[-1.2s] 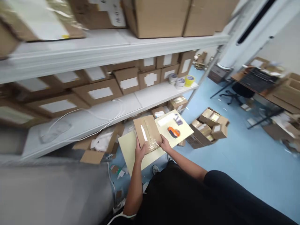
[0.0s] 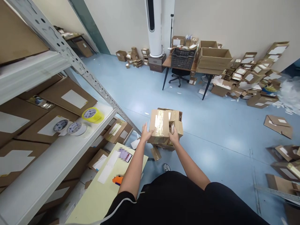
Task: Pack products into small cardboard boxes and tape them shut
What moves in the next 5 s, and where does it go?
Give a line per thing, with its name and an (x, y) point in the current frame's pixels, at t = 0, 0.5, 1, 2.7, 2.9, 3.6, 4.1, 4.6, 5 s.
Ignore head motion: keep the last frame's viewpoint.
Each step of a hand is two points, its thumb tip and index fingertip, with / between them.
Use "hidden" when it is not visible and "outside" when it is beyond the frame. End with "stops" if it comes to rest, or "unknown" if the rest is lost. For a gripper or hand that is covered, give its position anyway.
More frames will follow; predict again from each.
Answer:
orange and blue tape dispenser: (118, 180) (118, 180) (118, 180) (125, 181) (115, 185) outside outside (60, 212) (57, 169)
left hand: (154, 131)/(147, 123) (148, 132)/(147, 128) (113, 172)/(114, 162) outside/(90, 219) outside outside outside unknown

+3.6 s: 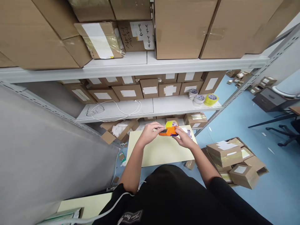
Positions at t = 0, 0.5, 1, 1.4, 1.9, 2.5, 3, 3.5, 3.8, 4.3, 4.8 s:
orange and blue tape dispenser: (169, 131) (168, 130) (174, 122) (179, 104) stops
strip of clear tape: hidden (154, 124) (157, 120) (152, 129) (146, 140) (137, 155) outside outside outside outside outside
left hand: (165, 129)/(166, 128) (149, 121)/(152, 123) (154, 124)/(135, 112) (163, 119)/(159, 111) (164, 119)/(160, 115) (138, 160)/(140, 152) outside outside outside outside outside
right hand: (173, 137)/(172, 134) (167, 136)/(171, 133) (175, 128)/(176, 124) (182, 108)/(181, 105) (173, 107)/(172, 105) (141, 154)/(136, 154) outside outside outside outside outside

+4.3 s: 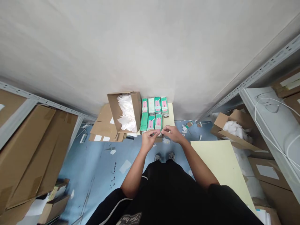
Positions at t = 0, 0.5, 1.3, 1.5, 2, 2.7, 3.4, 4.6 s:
green and pink product box: (158, 122) (158, 122) (158, 123) (157, 122) (160, 123) (201, 130) (253, 172) (260, 193)
left hand: (160, 132)/(160, 133) (148, 129)/(150, 130) (148, 127)/(149, 124) (153, 129)/(156, 126) (159, 130)/(160, 124) (195, 135)/(196, 126) (240, 163)/(244, 163) (247, 189)/(257, 178)
right hand: (162, 132)/(163, 134) (160, 129)/(161, 130) (161, 129)/(164, 127) (160, 127)/(163, 124) (161, 126)/(163, 125) (196, 137)/(202, 131) (238, 174)/(254, 178) (243, 194)/(259, 193)

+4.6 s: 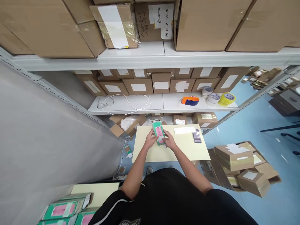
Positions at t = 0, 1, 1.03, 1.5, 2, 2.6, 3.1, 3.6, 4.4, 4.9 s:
green and pink product box: (158, 132) (155, 142) (155, 142) (154, 141) (156, 142) (156, 144) (157, 159) stops
light blue tumbler with shiny lid: hidden hidden hidden hidden (155, 138) (156, 131) (158, 131) stops
left hand: (159, 136)/(155, 127) (153, 145)/(155, 137) (153, 146)/(155, 138) (154, 145)/(153, 138) (155, 146)/(154, 137) (156, 147)/(154, 136) (150, 135)/(153, 134) (151, 130)/(152, 129) (147, 127)/(149, 133) (152, 129)/(150, 130)
right hand: (163, 139)/(162, 129) (157, 143)/(156, 139) (157, 143)/(156, 139) (155, 143)/(156, 139) (155, 139)/(158, 133) (158, 129)/(160, 117) (159, 128)/(160, 117) (162, 128)/(163, 117) (160, 129)/(161, 119) (160, 129)/(161, 118)

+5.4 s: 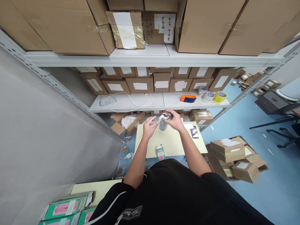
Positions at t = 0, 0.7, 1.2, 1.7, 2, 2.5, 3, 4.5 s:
light blue tumbler with shiny lid: (164, 122) (163, 121) (161, 121) (160, 117) (161, 116) (161, 116) (161, 116) (171, 125)
left hand: (159, 123)/(156, 118) (155, 121)/(153, 125) (166, 124)/(160, 114) (163, 118)/(150, 106) (164, 117)/(152, 105) (163, 115)/(152, 104) (164, 118)/(155, 106) (157, 155)/(158, 149)
right hand: (164, 119)/(164, 111) (163, 119)/(164, 111) (162, 120)/(164, 109) (159, 126)/(167, 110) (159, 125)/(168, 109) (158, 126)/(167, 110) (159, 127)/(169, 111) (170, 125)/(174, 117)

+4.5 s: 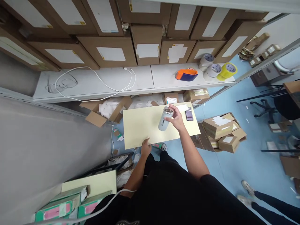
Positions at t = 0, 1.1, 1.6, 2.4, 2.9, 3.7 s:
green and pink product box: (157, 146) (157, 146) (157, 146) (157, 146) (157, 146) (170, 145)
light blue tumbler with shiny lid: (165, 118) (157, 126) stops
left hand: (150, 144)/(150, 137) (158, 129)/(156, 121) (150, 140)/(150, 134) (156, 148)/(154, 142) (161, 146)/(161, 142) (166, 149)/(165, 145)
right hand: (164, 118)/(169, 105) (155, 129)/(160, 121) (163, 139)/(164, 134) (175, 140)/(174, 134) (175, 140)/(175, 133) (174, 133)/(174, 128)

